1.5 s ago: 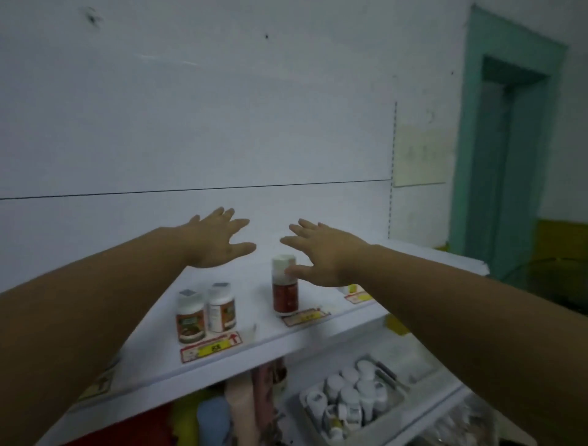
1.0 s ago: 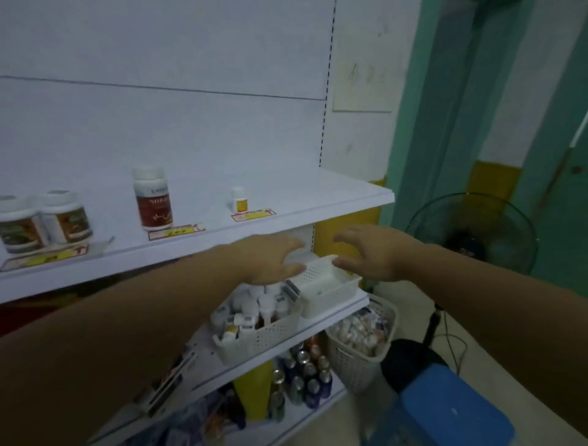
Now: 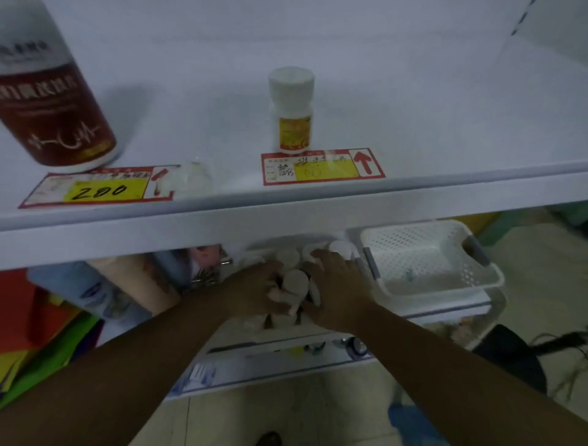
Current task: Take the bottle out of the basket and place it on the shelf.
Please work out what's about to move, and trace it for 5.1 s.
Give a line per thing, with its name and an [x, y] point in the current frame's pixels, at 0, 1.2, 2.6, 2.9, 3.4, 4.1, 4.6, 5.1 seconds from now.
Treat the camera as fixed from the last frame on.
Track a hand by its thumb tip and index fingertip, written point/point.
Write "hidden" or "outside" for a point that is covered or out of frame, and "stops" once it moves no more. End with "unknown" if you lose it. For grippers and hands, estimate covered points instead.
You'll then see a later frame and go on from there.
small white bottle with yellow label: [278, 295] [304, 320] [283, 58] [282, 74] stops
small white bottle with yellow label: hidden [337, 289] [333, 105] [332, 113] stops
white bottle with dark red label: hidden hidden hidden hidden [304, 300] [304, 300] [294, 283] [300, 342]
white bottle with dark red label: hidden hidden hidden hidden [329, 293] [329, 293] [321, 281] [344, 324]
left hand: [286, 306]/[281, 280] [300, 314]/[290, 276] [273, 105]/[302, 71] [268, 23]/outside outside [273, 308]/[274, 293] [304, 287]/[295, 273] [296, 309]/[286, 289]
right hand: [304, 303]/[303, 264] [330, 299]/[312, 262] [329, 95]/[316, 61] [344, 38]/[335, 12] [330, 13]/outside [343, 291]/[336, 269] [310, 288]/[320, 267] [342, 299]/[326, 278]

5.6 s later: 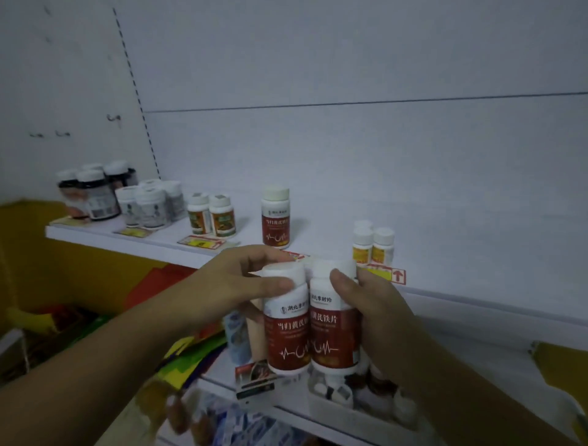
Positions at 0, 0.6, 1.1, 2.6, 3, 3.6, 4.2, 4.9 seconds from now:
white bottle with dark red label: [286, 318] [249, 134] [274, 189] [284, 185] stops
white bottle with dark red label: [334, 316] [303, 208] [298, 216] [304, 221] stops
white bottle with dark red label: hidden hidden hidden hidden [358, 360] [358, 356] outside [279, 243]
white bottle with dark red label: [381, 363] [381, 363] [381, 363] [381, 363] [381, 363] [384, 359] outside [347, 245]
left hand: [291, 284]/[302, 265] [258, 110]/[257, 99] [287, 189]/[296, 181] [375, 379]/[373, 368] [352, 364]/[351, 339] [362, 354]/[361, 339] [399, 432]/[403, 397] [275, 196]/[289, 180]
right hand: [327, 279]/[312, 269] [300, 188]/[306, 177] [302, 198]/[300, 184] [454, 417]/[456, 427] [391, 372]/[392, 344] [372, 355]/[382, 347] [440, 407]/[428, 407] [362, 180]/[343, 183]

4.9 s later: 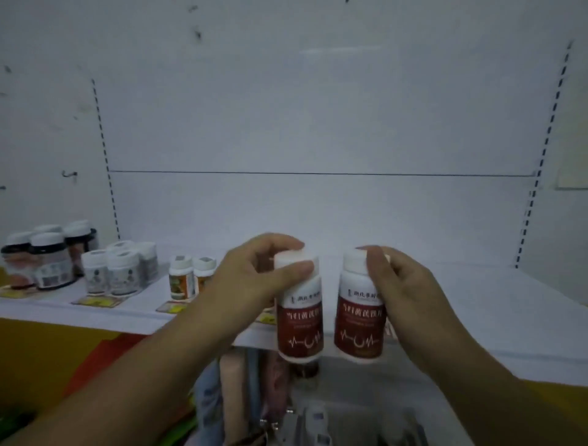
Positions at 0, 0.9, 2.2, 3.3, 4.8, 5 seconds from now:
white bottle with dark red label: [299, 306] [274, 240] hidden hidden hidden hidden
white bottle with dark red label: [361, 305] [298, 247] [304, 263] stops
white bottle with green and orange label: hidden hidden hidden [325, 440] [159, 288] [149, 212]
white bottle with green and orange label: hidden hidden hidden outside [223, 295] [220, 222]
left hand: [308, 267]/[308, 251] [283, 242]/[286, 238] outside outside/[324, 430] [167, 258]/[171, 249] [161, 189]/[160, 182]
right hand: [379, 254]/[351, 252] [288, 244]/[292, 238] outside [337, 443]/[343, 440] [201, 265]/[213, 259] [200, 197]/[208, 194]

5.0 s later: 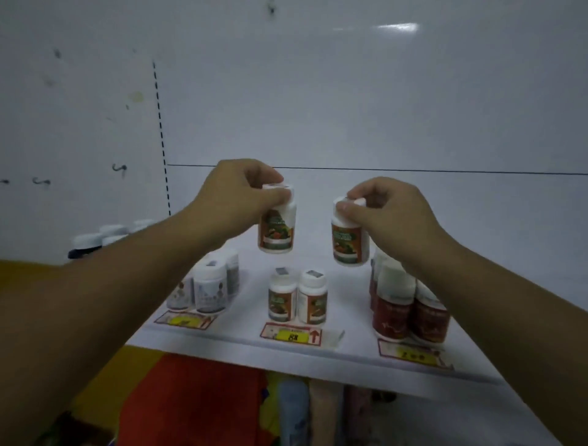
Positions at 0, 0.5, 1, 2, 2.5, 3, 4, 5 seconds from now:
white bottle with green and orange label: [277, 219] [286, 262] stops
white bottle with green and orange label: [350, 231] [319, 265] [316, 272] stops
small white bottle with yellow label: hidden hidden hidden hidden hidden outside outside [575, 297]
left hand: [289, 188]/[286, 179] [296, 262]/[301, 255] [329, 221]/[323, 201] outside outside outside outside [523, 288]/[525, 280]
right hand: [338, 199]/[345, 195] [307, 263]/[311, 253] [342, 242]/[348, 210] outside outside outside outside outside

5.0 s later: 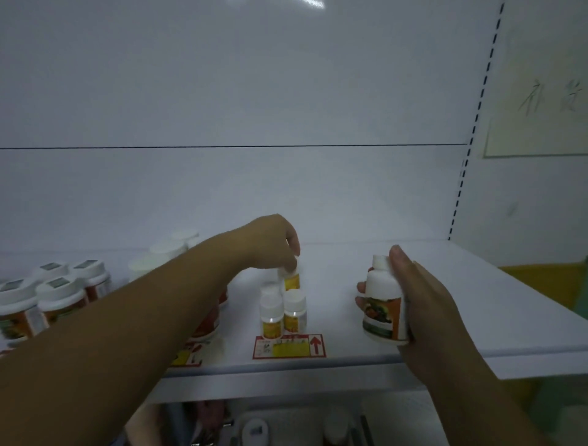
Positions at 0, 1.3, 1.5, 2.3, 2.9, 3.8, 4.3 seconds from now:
white bottle with green and orange label: [385, 300] [70, 226] [78, 247] [83, 257] stops
left hand: [296, 265]/[300, 256] [13, 247]/[31, 235] [50, 251]/[74, 246] [55, 207]/[61, 167] outside outside outside
right hand: [393, 261]/[364, 267] [34, 202]/[67, 193] [54, 233]/[82, 224] [104, 230]/[125, 190] outside outside outside/[319, 443]

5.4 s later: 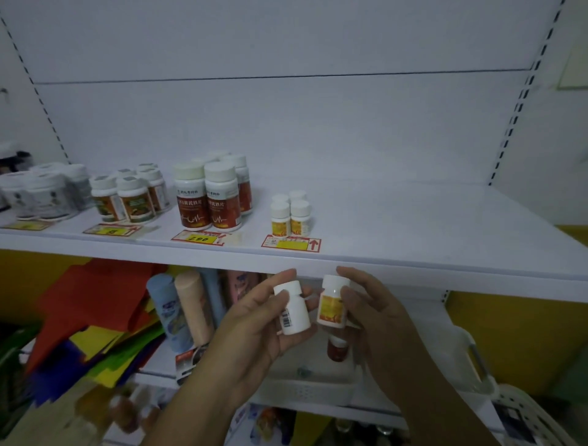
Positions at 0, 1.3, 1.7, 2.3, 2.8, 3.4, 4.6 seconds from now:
small white bottle with yellow label: [292, 307] [278, 182] [286, 192] stops
small white bottle with yellow label: [334, 301] [301, 186] [301, 191] stops
wide white bottle with pale label: [273, 335] [273, 335] [273, 335] [273, 335] [274, 336] [276, 339] [257, 348]
white bottle with dark red label: [338, 347] [338, 347] [338, 347] [338, 347] [338, 347] [337, 341] [297, 359]
left hand: [287, 293]/[300, 271] [280, 177]/[288, 163] [291, 192]/[301, 186] [329, 163]/[322, 142] [323, 338]/[337, 309] [271, 344]/[273, 319] [258, 328]/[262, 317]
right hand: [345, 295]/[332, 270] [306, 184]/[299, 179] [306, 192]/[297, 188] [339, 184]/[344, 158] [363, 337]/[377, 356] [337, 345]/[338, 318] [290, 326]/[294, 319]

